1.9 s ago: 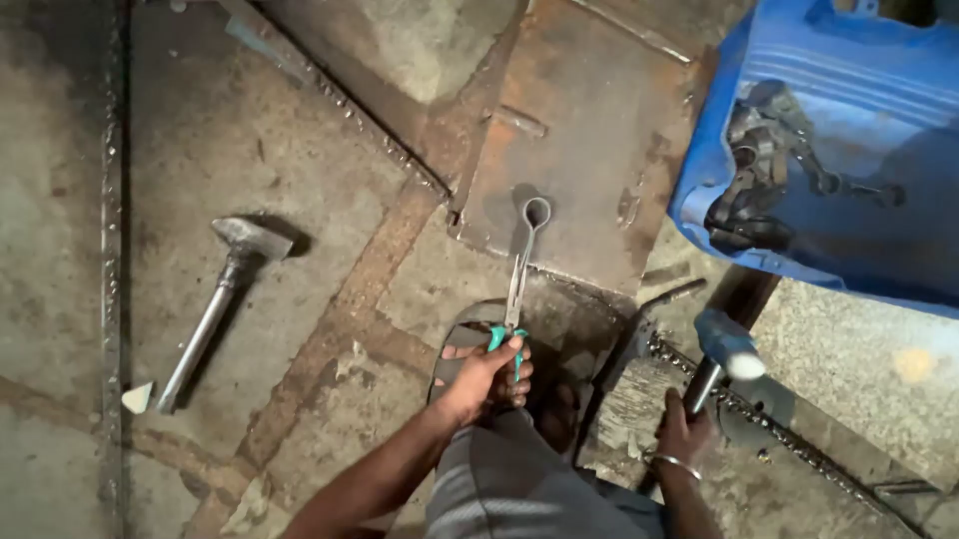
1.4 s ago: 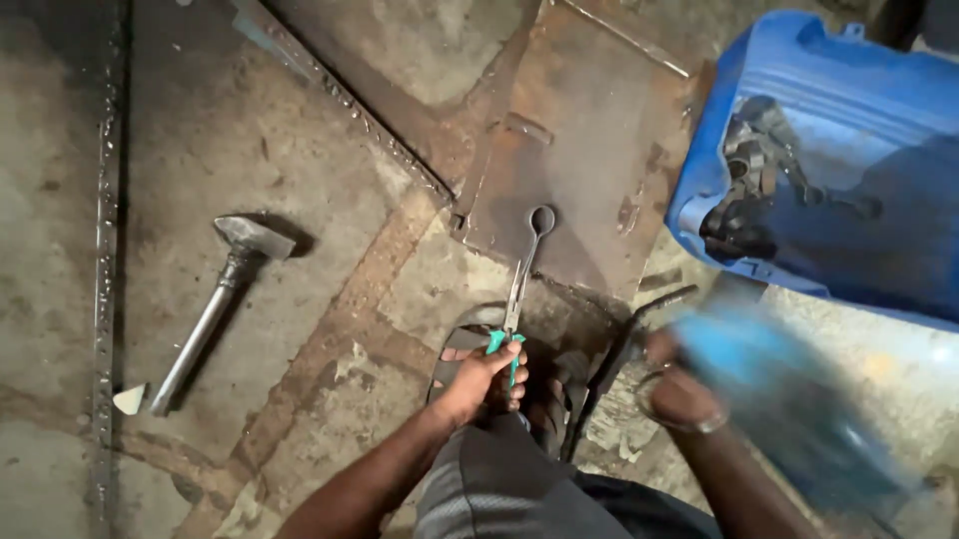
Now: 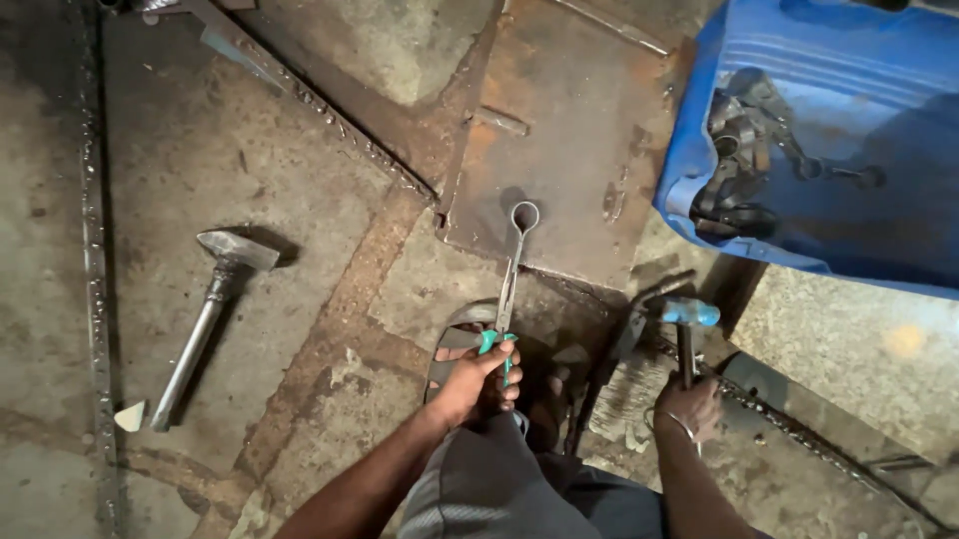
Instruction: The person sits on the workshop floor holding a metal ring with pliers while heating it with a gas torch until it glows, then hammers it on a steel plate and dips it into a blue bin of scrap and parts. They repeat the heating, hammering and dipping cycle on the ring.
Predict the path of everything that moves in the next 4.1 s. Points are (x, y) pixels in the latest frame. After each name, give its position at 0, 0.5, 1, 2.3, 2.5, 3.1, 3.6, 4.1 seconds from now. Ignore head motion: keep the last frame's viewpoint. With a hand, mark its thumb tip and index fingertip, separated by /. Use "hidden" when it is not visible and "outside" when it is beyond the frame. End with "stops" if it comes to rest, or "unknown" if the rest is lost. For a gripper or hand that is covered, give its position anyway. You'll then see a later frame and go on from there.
green-handled long-nose pliers: (502, 323) (496, 325) (479, 340) stops
welding torch: (629, 329) (643, 335) (596, 326) (533, 324) (531, 325) (509, 319) (514, 317) (610, 291)
metal ring clamp with tails: (523, 228) (522, 234) (507, 248) stops
left hand: (508, 344)/(511, 362) (500, 351)/(499, 367) (484, 363)/(485, 373) (485, 368)/(490, 372) (487, 368)/(490, 379) (487, 368)/(488, 385) (486, 367)/(489, 383) (484, 360)/(485, 372)
right hand: (677, 371)/(702, 379) (614, 355)/(657, 354) (622, 364)/(620, 364) (592, 365)/(604, 396) (594, 368)/(603, 395) (593, 368)/(595, 387) (594, 366)/(599, 388) (675, 326)/(661, 341)

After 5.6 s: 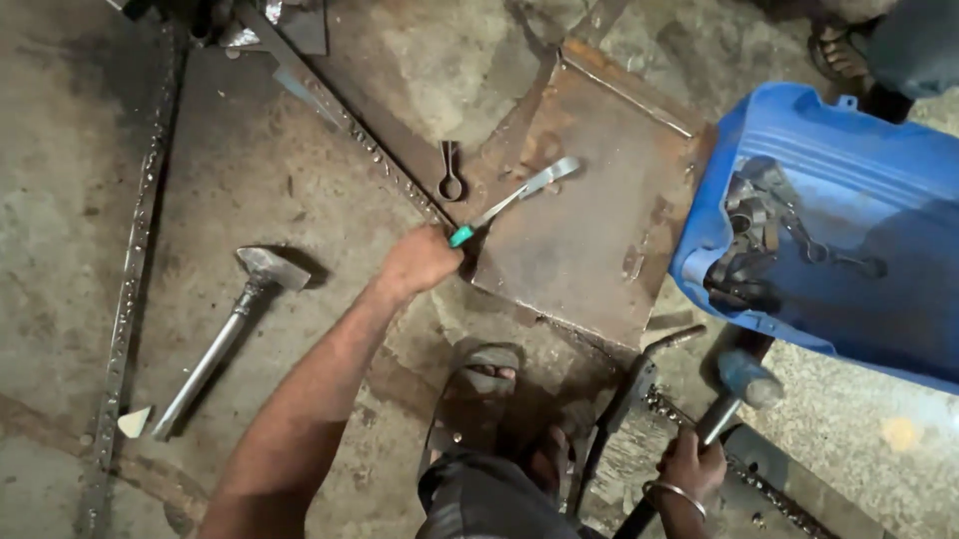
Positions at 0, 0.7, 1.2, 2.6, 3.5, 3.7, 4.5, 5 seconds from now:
green-handled long-nose pliers: (474, 228) (468, 227) (470, 228) (500, 357) (450, 316) stops
blue-headed hammer: (713, 422) (592, 226) (597, 261) (668, 410) stops
welding torch: (638, 377) (638, 377) (638, 377) (652, 375) (598, 359) (591, 357) (587, 359) (574, 352)
metal ring clamp with tails: (551, 174) (545, 179) (535, 186) (544, 272) (541, 288) (539, 289) stops
left hand: (452, 258)/(441, 257) (461, 245)/(447, 244) (463, 250)/(445, 248) (507, 385)/(501, 396) (412, 322)/(409, 313) (414, 321)/(408, 312) (419, 323)/(415, 308) (429, 324)/(409, 312)
right hand: (688, 427)/(685, 438) (588, 216)/(585, 246) (597, 270)/(589, 295) (619, 392)/(657, 393) (612, 405)/(622, 419) (612, 405)/(618, 430) (610, 409)/(610, 440) (603, 407)/(610, 436)

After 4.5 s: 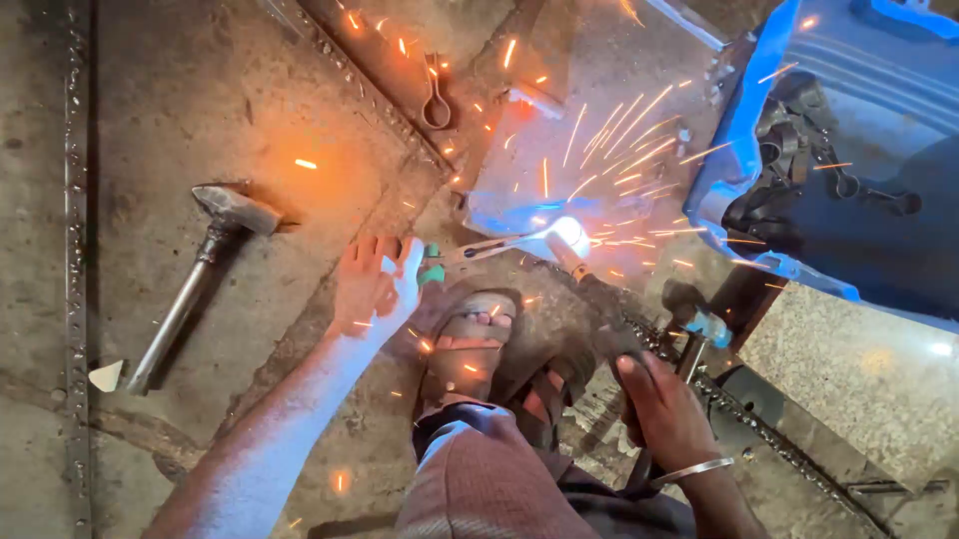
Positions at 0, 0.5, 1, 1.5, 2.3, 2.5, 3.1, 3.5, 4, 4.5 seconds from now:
welding torch: (616, 329) (606, 321) (610, 311) (618, 315) (609, 325) (610, 327) (639, 316) (717, 326) (667, 309) (602, 332)
right hand: (627, 360)/(625, 389) (619, 358)/(624, 385) (621, 345)/(626, 378) (630, 349)/(628, 387) (620, 356)/(618, 386) (618, 356)/(619, 387) (642, 357)/(632, 377) (712, 353)/(685, 370) (676, 361)/(650, 381) (606, 368)/(601, 375)

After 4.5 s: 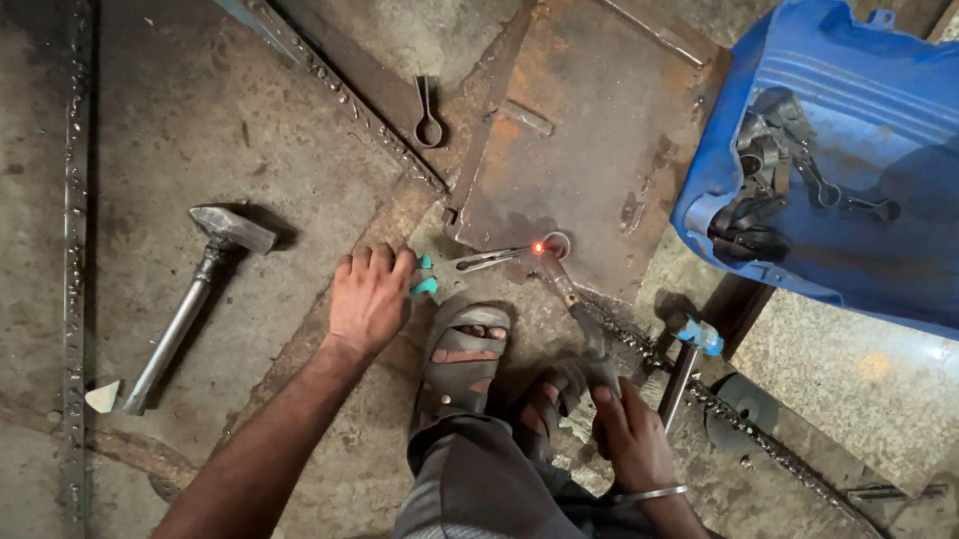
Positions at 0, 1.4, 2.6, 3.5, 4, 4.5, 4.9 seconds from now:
green-handled long-nose pliers: (447, 269) (375, 257) (419, 248) (513, 318) (511, 308) (504, 298) (508, 296)
welding torch: (596, 352) (678, 324) (694, 321) stops
metal ring clamp with tails: (429, 120) (429, 120) (619, 224) (549, 205) stops
left hand: (402, 286)/(403, 262) (386, 287)/(387, 274) (428, 274)/(434, 270) (505, 359)/(510, 354) (507, 359)/(512, 345) (492, 336)/(500, 323) (495, 336)/(510, 320)
right hand: (602, 388)/(597, 395) (660, 336)/(683, 344) (582, 210)/(605, 200) (518, 330)/(519, 326) (518, 323)/(522, 315) (509, 308)/(513, 301) (513, 306)/(519, 300)

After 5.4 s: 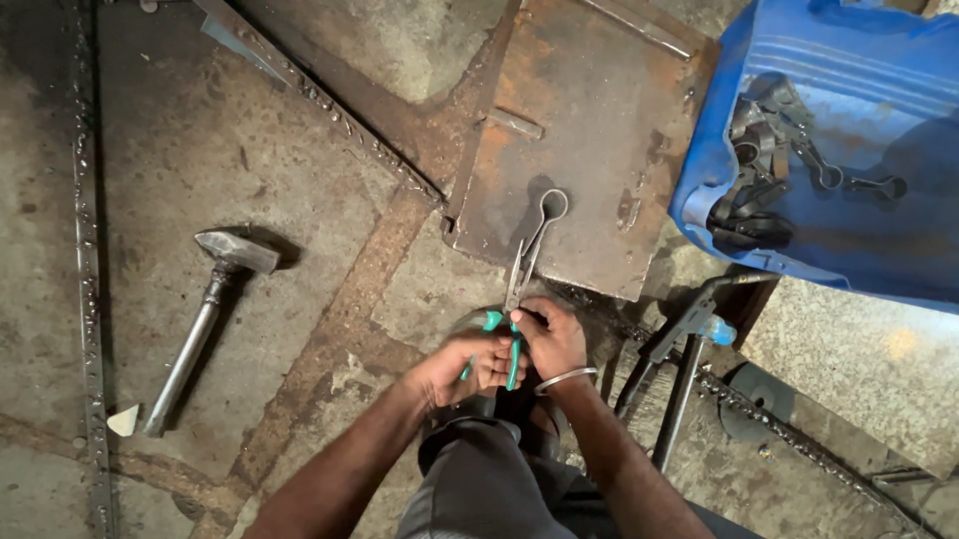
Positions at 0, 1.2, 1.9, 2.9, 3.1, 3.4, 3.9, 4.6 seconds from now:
green-handled long-nose pliers: (509, 307) (514, 313) (509, 321) (483, 335) stops
welding torch: (685, 317) (685, 317) (667, 323) (549, 325) (540, 320) (538, 320) (544, 317) (536, 315)
metal ring clamp with tails: (548, 216) (541, 219) (537, 229) (523, 247) stops
left hand: (506, 342)/(524, 354) (516, 333)/(521, 357) (508, 343)/(511, 366) (483, 360)/(486, 374) (482, 361)/(486, 376) (483, 362)/(485, 377) (485, 363)/(492, 368) (484, 365)/(488, 381)
right hand: (517, 316)/(523, 310) (677, 388)/(700, 405) (651, 338)/(683, 333) (607, 379)/(606, 380) (599, 376)/(604, 400) (599, 375)/(605, 402) (597, 379)/(593, 372) (595, 375)/(593, 392)

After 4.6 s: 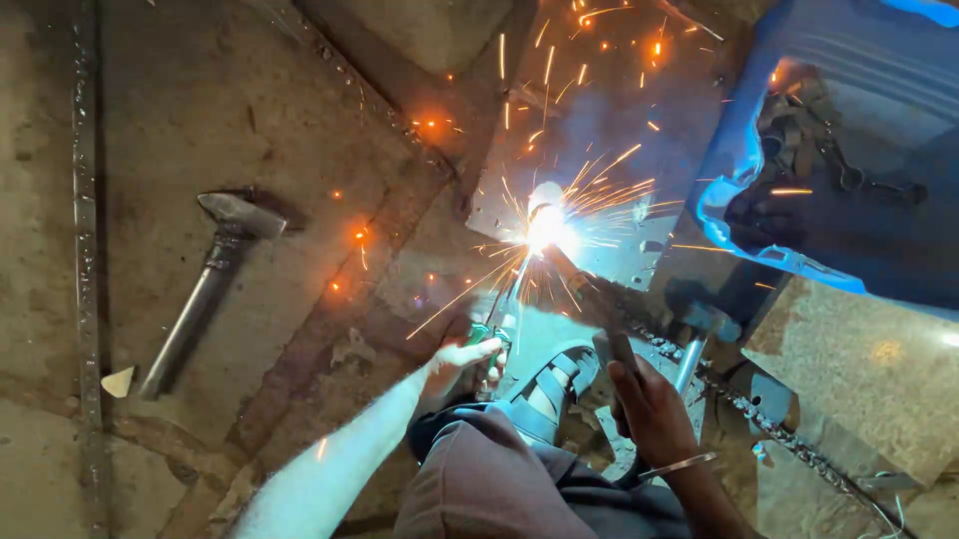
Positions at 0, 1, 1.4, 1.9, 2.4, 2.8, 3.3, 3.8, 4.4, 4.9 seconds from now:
green-handled long-nose pliers: (494, 320) (492, 323) (443, 260) (438, 258) (439, 258) (440, 257) (442, 256) (440, 256) (447, 261) (465, 274)
welding torch: (611, 332) (632, 327) (640, 324) (620, 318) (607, 318) (606, 316) (605, 317) (603, 316) (682, 310) (639, 322)
left hand: (497, 344)/(498, 360) (494, 342)/(504, 336) (429, 287)/(400, 262) (408, 273)/(394, 254) (401, 274)/(392, 261) (407, 281)/(396, 246) (410, 280)/(397, 241) (407, 280)/(395, 244) (431, 291)/(405, 262) (443, 320)/(421, 280)
right hand: (614, 363)/(607, 378) (635, 361)/(623, 359) (650, 368)/(632, 372) (629, 354)/(639, 378) (613, 349)/(623, 385) (613, 350)/(615, 375) (614, 354)/(615, 380) (610, 350)/(615, 376) (669, 342)/(652, 359) (663, 370)/(675, 372)

